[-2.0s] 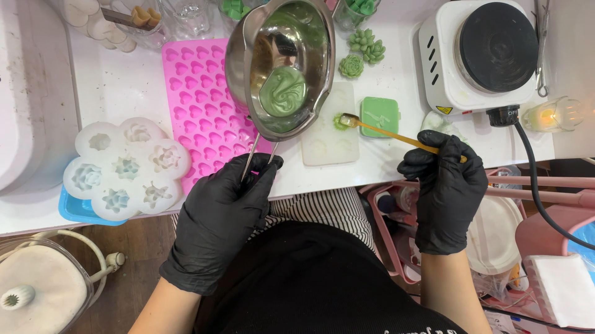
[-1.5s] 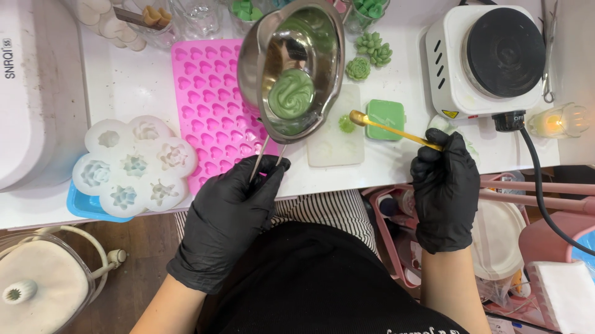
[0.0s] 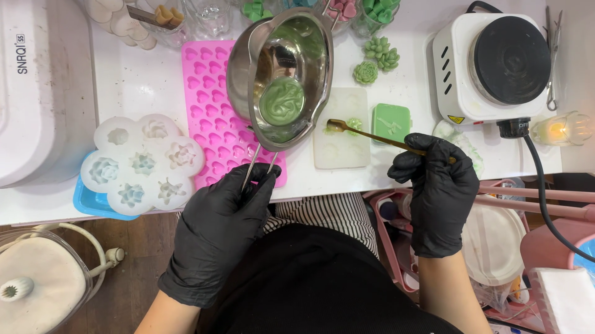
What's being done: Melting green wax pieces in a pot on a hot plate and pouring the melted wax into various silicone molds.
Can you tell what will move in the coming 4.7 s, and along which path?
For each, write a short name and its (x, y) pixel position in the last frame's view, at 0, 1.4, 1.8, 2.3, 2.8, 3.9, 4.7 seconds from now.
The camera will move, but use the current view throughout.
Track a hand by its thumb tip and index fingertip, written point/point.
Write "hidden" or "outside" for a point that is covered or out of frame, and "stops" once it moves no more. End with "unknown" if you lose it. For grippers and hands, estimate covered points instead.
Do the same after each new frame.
stainless steel melting pot: (282, 77) (282, 83) (280, 80) (294, 86) (296, 86) (284, 80) (286, 83)
long gold spoon: (386, 140) (382, 135) (384, 142) (368, 117) (359, 123) (383, 131) (365, 127)
right hand: (439, 146)/(418, 141) (441, 138)/(418, 137) (439, 148)/(423, 144) (423, 122)/(402, 119) (416, 122)/(392, 121) (440, 135)/(417, 132) (424, 128)/(400, 127)

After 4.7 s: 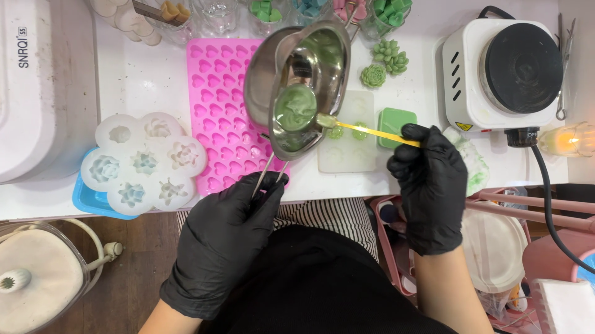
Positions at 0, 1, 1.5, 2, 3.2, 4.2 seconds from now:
stainless steel melting pot: (298, 86) (295, 81) (299, 74) (279, 64) (303, 68) (276, 60)
long gold spoon: (375, 133) (377, 125) (355, 113) (385, 119) (355, 102) (388, 120)
left hand: (278, 195)/(276, 180) (276, 191)/(276, 175) (280, 188)/(281, 172) (269, 174)/(265, 160) (281, 181)/(280, 165) (269, 173)/(266, 160)
right hand: (437, 137)/(412, 134) (439, 133)/(416, 129) (413, 113)/(387, 112) (449, 123)/(422, 121) (404, 105)/(382, 99) (448, 126)/(422, 123)

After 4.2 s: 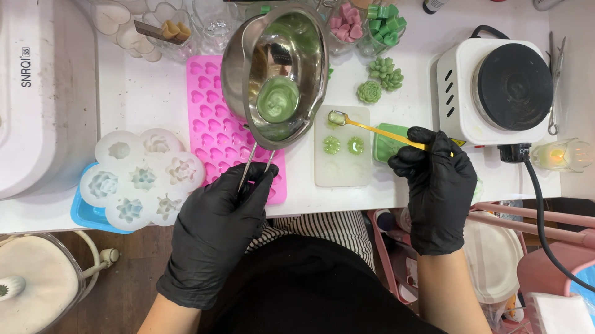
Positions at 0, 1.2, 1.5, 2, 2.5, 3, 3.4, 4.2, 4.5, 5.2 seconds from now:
stainless steel melting pot: (276, 75) (295, 80) (285, 79) (274, 73) (271, 73) (289, 78) (294, 81) (268, 73) (267, 73) (317, 80)
long gold spoon: (385, 133) (345, 117) (365, 121) (387, 134) (386, 133) (360, 108) (351, 117) (387, 135) (387, 137) (376, 114)
left hand: (268, 185)/(265, 171) (278, 190)/(276, 174) (273, 185)/(271, 173) (266, 184)/(263, 169) (265, 184)/(261, 170) (273, 189)/(272, 172) (275, 192)/(276, 174) (261, 186)/(262, 168) (262, 183)/(259, 170) (292, 189)/(293, 173)
right hand: (443, 140)/(418, 136) (396, 115)/(373, 112) (429, 122)/(402, 121) (444, 140)/(420, 137) (437, 142)/(419, 135) (412, 116)/(391, 109) (410, 119)/(383, 117) (440, 145)/(421, 138) (438, 148)/(421, 140) (425, 120)/(402, 114)

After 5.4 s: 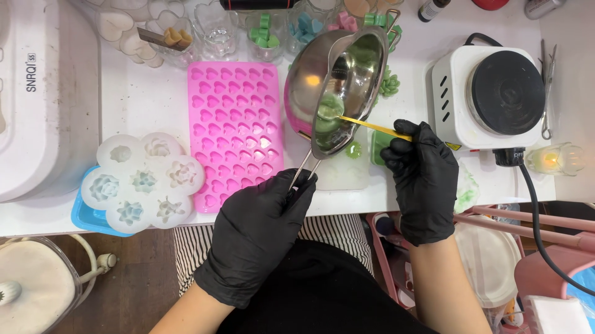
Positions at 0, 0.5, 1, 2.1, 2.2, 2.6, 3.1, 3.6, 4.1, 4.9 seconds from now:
stainless steel melting pot: (336, 88) (333, 78) (324, 71) (334, 79) (332, 76) (325, 71) (327, 74) (347, 84) (330, 75) (329, 77)
long gold spoon: (374, 127) (408, 138) (409, 144) (387, 129) (396, 134) (409, 143) (408, 131) (383, 123) (404, 139) (394, 127)
left hand: (309, 193)/(309, 176) (308, 181)/(307, 167) (302, 178)/(300, 164) (308, 179)/(307, 166) (306, 179)/(305, 166) (301, 178)/(299, 162) (303, 179)/(301, 165) (316, 185)/(314, 173) (305, 178)/(304, 164) (306, 180)/(303, 166)
right hand: (429, 134)/(409, 128) (471, 147)/(443, 142) (460, 154)/(442, 147) (446, 141)/(428, 133) (456, 145)/(435, 138) (461, 155)/(443, 148) (468, 142)/(442, 137) (436, 130)/(412, 125) (466, 149)/(442, 143) (451, 144)/(428, 136)

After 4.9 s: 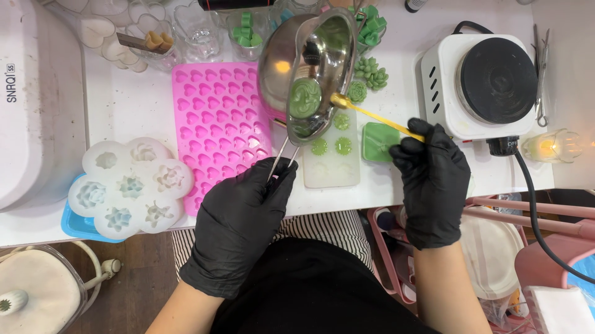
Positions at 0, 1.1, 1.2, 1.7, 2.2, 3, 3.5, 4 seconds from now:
stainless steel melting pot: (308, 73) (280, 71) (276, 70) (286, 85) (297, 125) (275, 148) (278, 146) (291, 150)
long gold spoon: (383, 121) (400, 136) (399, 137) (389, 132) (361, 155) (376, 193) (383, 196) (357, 175)
left hand: (290, 179)/(288, 164) (268, 181)/(267, 165) (265, 181)/(264, 163) (273, 193)/(269, 177) (274, 234)/(275, 214) (258, 257)/(260, 235) (261, 253)/(261, 232) (268, 259)/(269, 236)
right hand: (441, 135)/(418, 128) (452, 146)/(430, 138) (447, 148)/(428, 139) (444, 147)/(423, 138) (404, 157)/(381, 150) (428, 206)/(408, 194) (437, 208)/(414, 197) (399, 180)/(379, 170)

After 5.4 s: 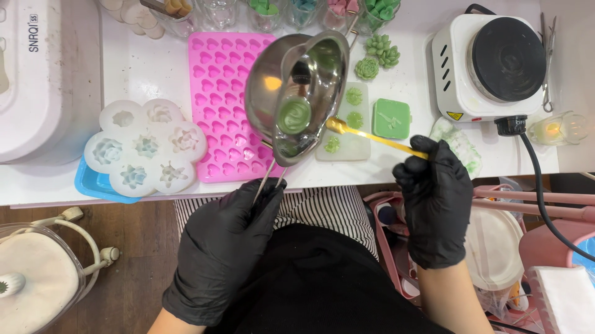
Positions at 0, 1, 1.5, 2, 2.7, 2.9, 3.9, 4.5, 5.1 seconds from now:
stainless steel melting pot: (297, 93) (286, 95) (280, 93) (309, 108) (296, 99) (288, 95) (326, 108) (341, 107) (325, 94)
long gold spoon: (381, 140) (384, 152) (392, 160) (368, 137) (382, 152) (384, 154) (379, 135) (402, 152) (413, 165)
left hand: (275, 204)/(278, 184) (267, 207)/(270, 185) (264, 207)/(267, 187) (281, 217)/(285, 193) (273, 212)/(277, 189) (266, 211)/(274, 188) (292, 214)/(293, 191) (305, 211)/(307, 188) (295, 204)/(297, 182)
right hand: (444, 151)/(420, 145) (442, 158)/(418, 152) (442, 168)/(423, 162) (418, 144)/(397, 137) (437, 160)/(415, 154) (436, 162)/(415, 155) (429, 139)/(409, 133) (465, 161)/(440, 153) (463, 176)/(446, 167)

